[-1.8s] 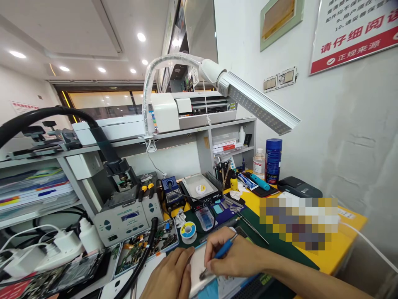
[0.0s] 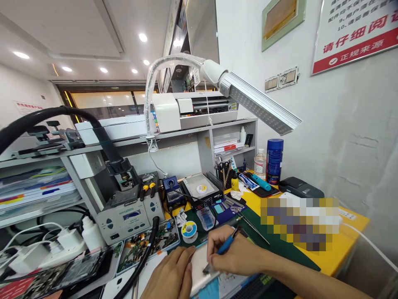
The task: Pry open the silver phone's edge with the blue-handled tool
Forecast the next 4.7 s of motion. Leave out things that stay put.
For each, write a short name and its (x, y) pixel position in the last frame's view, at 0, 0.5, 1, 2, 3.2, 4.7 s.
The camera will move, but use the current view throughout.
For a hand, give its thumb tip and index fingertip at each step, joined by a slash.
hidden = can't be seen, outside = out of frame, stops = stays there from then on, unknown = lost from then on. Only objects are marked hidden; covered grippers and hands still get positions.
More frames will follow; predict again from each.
blue-handled pry tool: (223, 249) (222, 249) (224, 244) (224, 239) (223, 242) (220, 235)
right hand: (213, 265)/(210, 264) (211, 264)/(209, 262) (212, 258)/(212, 256) (214, 256)/(212, 254) (217, 255)/(213, 254) (215, 249)/(212, 248)

